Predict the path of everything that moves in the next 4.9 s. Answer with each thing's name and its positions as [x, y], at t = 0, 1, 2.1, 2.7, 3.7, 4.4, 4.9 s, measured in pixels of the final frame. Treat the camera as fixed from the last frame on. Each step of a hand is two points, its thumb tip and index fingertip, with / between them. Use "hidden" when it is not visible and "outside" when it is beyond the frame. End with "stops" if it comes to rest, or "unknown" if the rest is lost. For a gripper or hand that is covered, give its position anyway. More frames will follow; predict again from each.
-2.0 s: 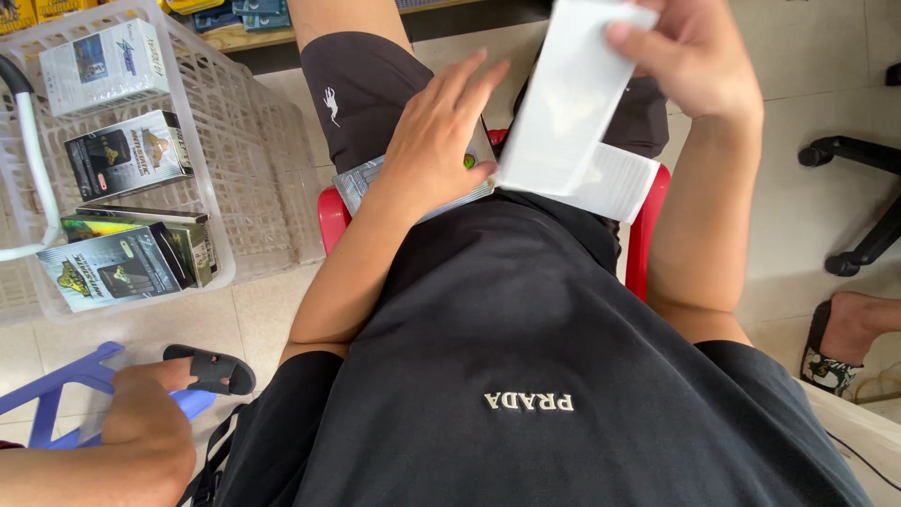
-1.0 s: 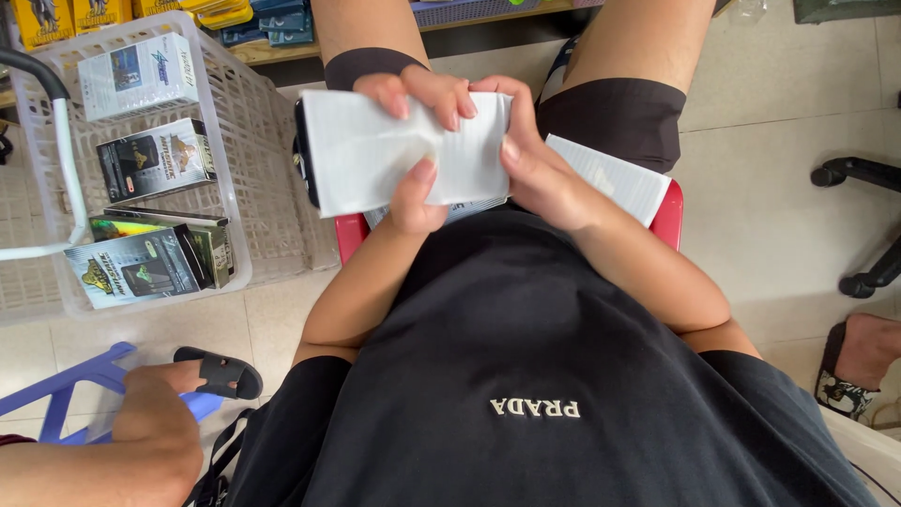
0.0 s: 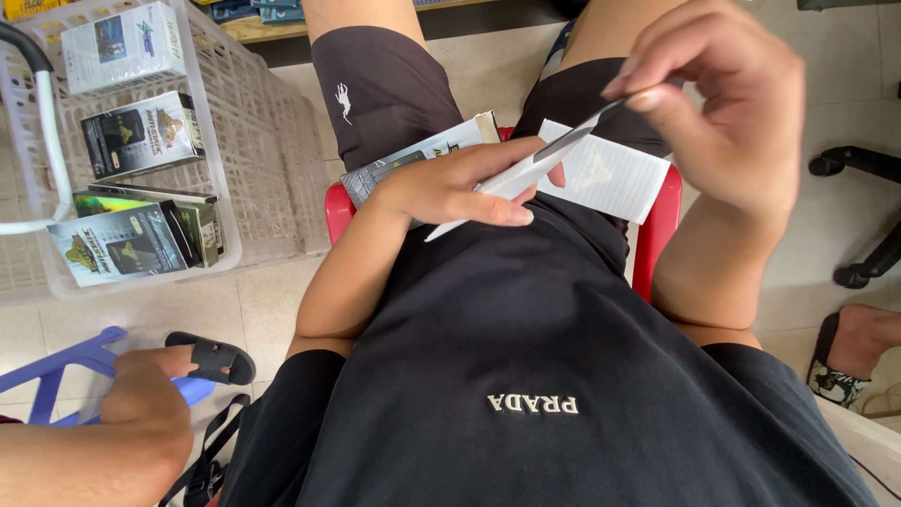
white protective sleeve: [504, 186] [429, 132] [442, 164] [489, 121] [538, 158] [538, 164] [532, 155]
black screen protector with gold print: [580, 130] [486, 107] [466, 82] [532, 120] [760, 78] [667, 93] [560, 101]
left hand: [522, 220]/[557, 184] [417, 122]/[532, 103] [408, 74]/[493, 62] [491, 102]/[562, 141] [530, 157]/[528, 139] [533, 149]/[529, 130] [516, 132]/[519, 115]
right hand: [627, 86]/[638, 83] [565, 153]/[632, 55] [493, 244]/[423, 153] [616, 44]/[597, 11] outside/[856, 118] [804, 58]/[813, 52] [606, 112]/[619, 111]

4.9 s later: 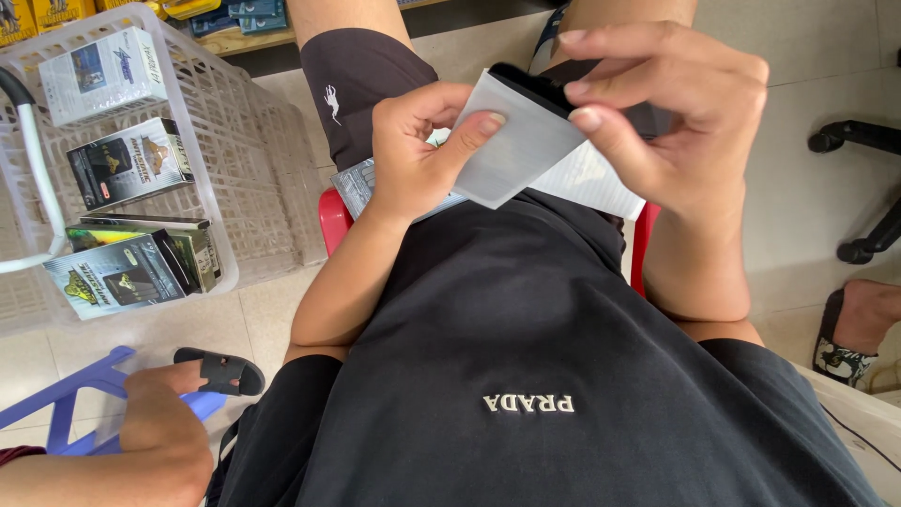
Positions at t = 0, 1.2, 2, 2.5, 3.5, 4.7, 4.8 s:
white protective sleeve: [512, 144] [584, 68] [592, 118] [545, 122] hidden hidden hidden
white protective sleeve: [588, 177] [588, 177] [588, 177] [588, 177] [569, 108] [359, 146] [366, 141]
silver box labeled 17 PROMAX: [394, 180] [417, 168] [431, 104] [471, 136] [402, 173] [350, 191] [350, 191]
left hand: [495, 121]/[497, 105] [468, 191]/[473, 122] [468, 134]/[423, 22] [504, 176]/[475, 36] [474, 173]/[477, 73] [377, 159]/[336, 99] [391, 154]/[352, 89]
right hand: [581, 95]/[595, 93] [633, 74]/[655, 47] [639, 122]/[700, 97] [605, 143]/[634, 21] [575, 95]/[584, 70] [467, 175]/[441, 85] [470, 172]/[448, 79]

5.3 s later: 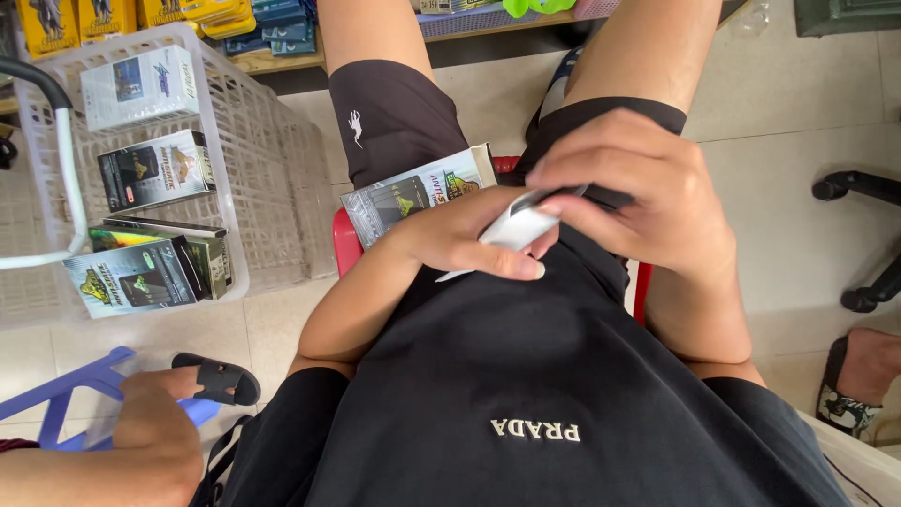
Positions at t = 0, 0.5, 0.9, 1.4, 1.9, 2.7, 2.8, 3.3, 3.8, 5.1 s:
white protective sleeve: [504, 234] [497, 192] [492, 202] [458, 260] [430, 254] [453, 234] [453, 235] [448, 250] [489, 155] [550, 157]
black screen protector with gold print: [549, 194] [723, 148] [561, 185] [479, 138] [436, 114] [464, 107] [464, 109] [486, 132] [532, 163] [679, 96]
left hand: [530, 274]/[542, 249] [502, 212]/[557, 184] [496, 195]/[568, 149] [410, 128]/[517, 124] [366, 93]/[471, 73] [400, 89]/[488, 83] [405, 91]/[486, 82] [434, 103]/[505, 133] [498, 132]/[564, 159] [537, 157]/[533, 149]
right hand: [546, 199]/[552, 165] [839, 136]/[821, 126] [605, 91]/[608, 74] [514, 262]/[492, 190] [453, 299]/[405, 239] [472, 290]/[421, 193] [475, 287]/[421, 189] [526, 196]/[463, 94] [589, 107]/[578, 60] [849, 77]/[850, 69]

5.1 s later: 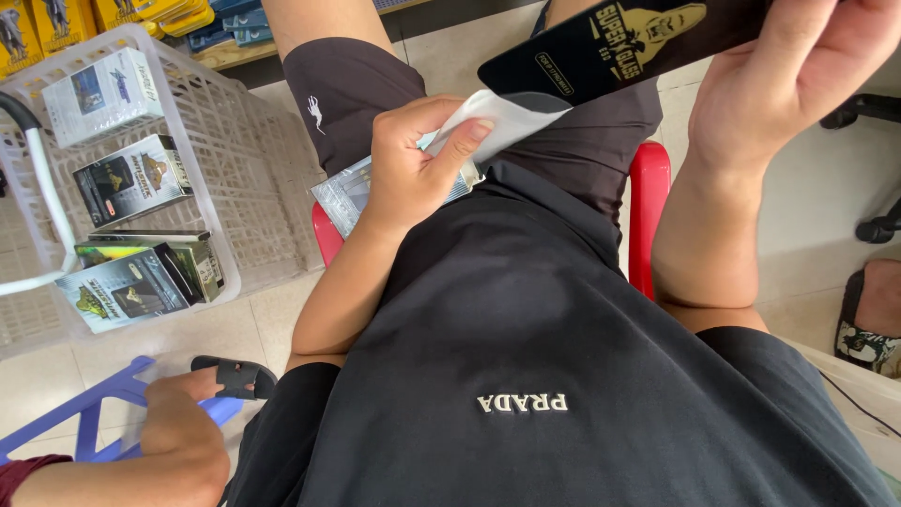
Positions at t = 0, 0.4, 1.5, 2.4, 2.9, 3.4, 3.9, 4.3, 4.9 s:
white protective sleeve: [500, 124] [495, 148] [559, 64] [598, 87] [487, 129] hidden hidden hidden hidden
black screen protector with gold print: [641, 38] [608, 58] hidden hidden hidden hidden hidden hidden hidden
silver box labeled 17 PROMAX: [387, 183] [387, 183] [403, 176] [408, 128] [446, 146] [439, 147] [441, 146] [454, 148] [445, 148]
left hand: [489, 126]/[486, 118] [487, 128]/[486, 113] [448, 207]/[449, 128] [455, 147]/[373, 48] [485, 182]/[439, 57] [478, 190]/[432, 85] [473, 182]/[435, 104] [480, 183]/[467, 130] [477, 186]/[461, 151]
right hand: outside outside [617, 42]/[640, 2] [659, 108]/[768, 33] [527, 158]/[547, 36] [496, 180]/[458, 91] [481, 165]/[472, 85] [494, 160]/[471, 97] [510, 160]/[477, 98]

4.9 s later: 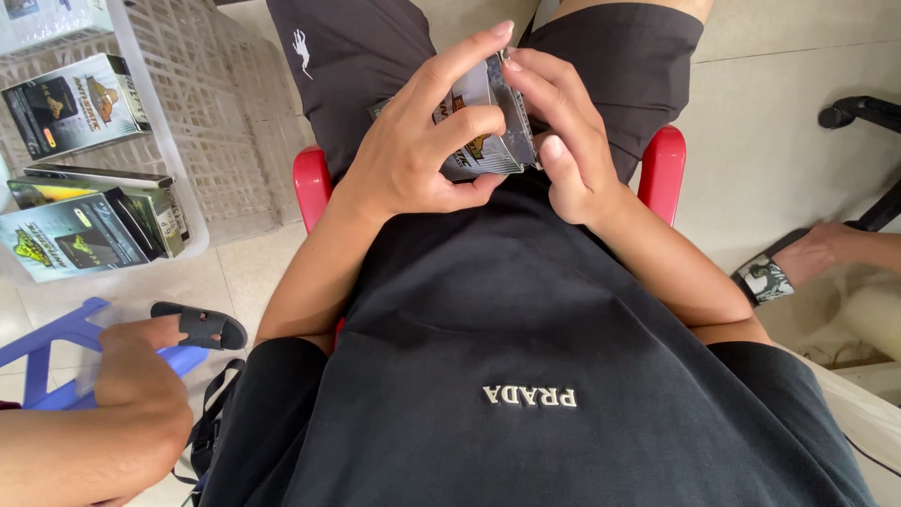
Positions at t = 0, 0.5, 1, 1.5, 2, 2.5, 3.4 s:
silver box labeled 17 PROMAX: [479, 124] [468, 128] [445, 166] [448, 112] [480, 79] outside outside
left hand: [497, 168]/[489, 128] [490, 174]/[487, 116] [426, 226]/[392, 39] [484, 179]/[398, 109] [476, 136]/[377, 83] outside outside
right hand: [542, 144]/[513, 69] [533, 176]/[490, 77] [509, 179]/[513, 89] [526, 193]/[509, 73] [492, 108]/[503, 62] outside outside

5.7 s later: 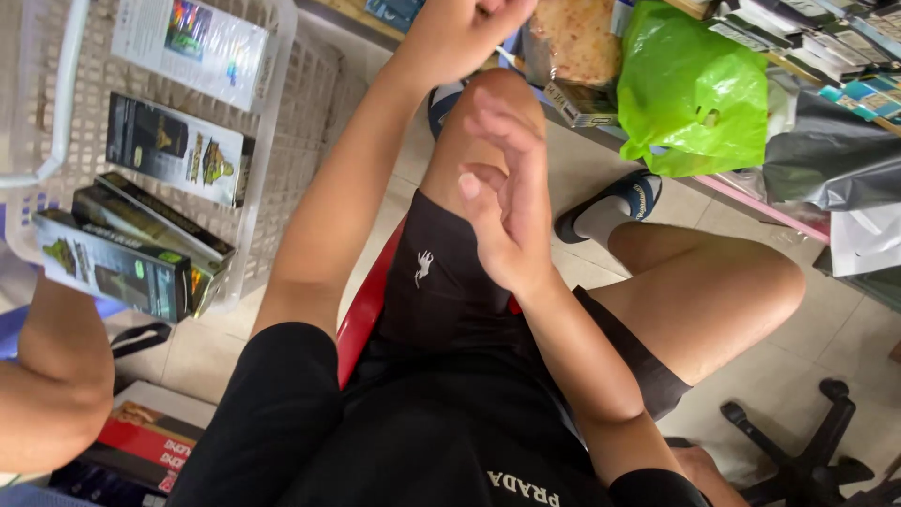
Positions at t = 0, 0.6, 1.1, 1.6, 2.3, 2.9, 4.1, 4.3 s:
black and silver screen protector box: [179, 149] [179, 149] [130, 141] [475, 422] [528, 477] [538, 468] [588, 498] [637, 412]
left hand: [511, 30]/[510, 16] [187, 204]/[181, 99] [176, 187]/[145, 108] [438, 478]/[530, 389] [521, 496]/[593, 452] [524, 486]/[600, 446] outside/[622, 480] [545, 435]/[667, 423]
right hand: [464, 181]/[486, 127] [286, 338]/[250, 303] [294, 354]/[262, 318] [522, 493]/[574, 459] outside outside outside [742, 478]/[738, 424]

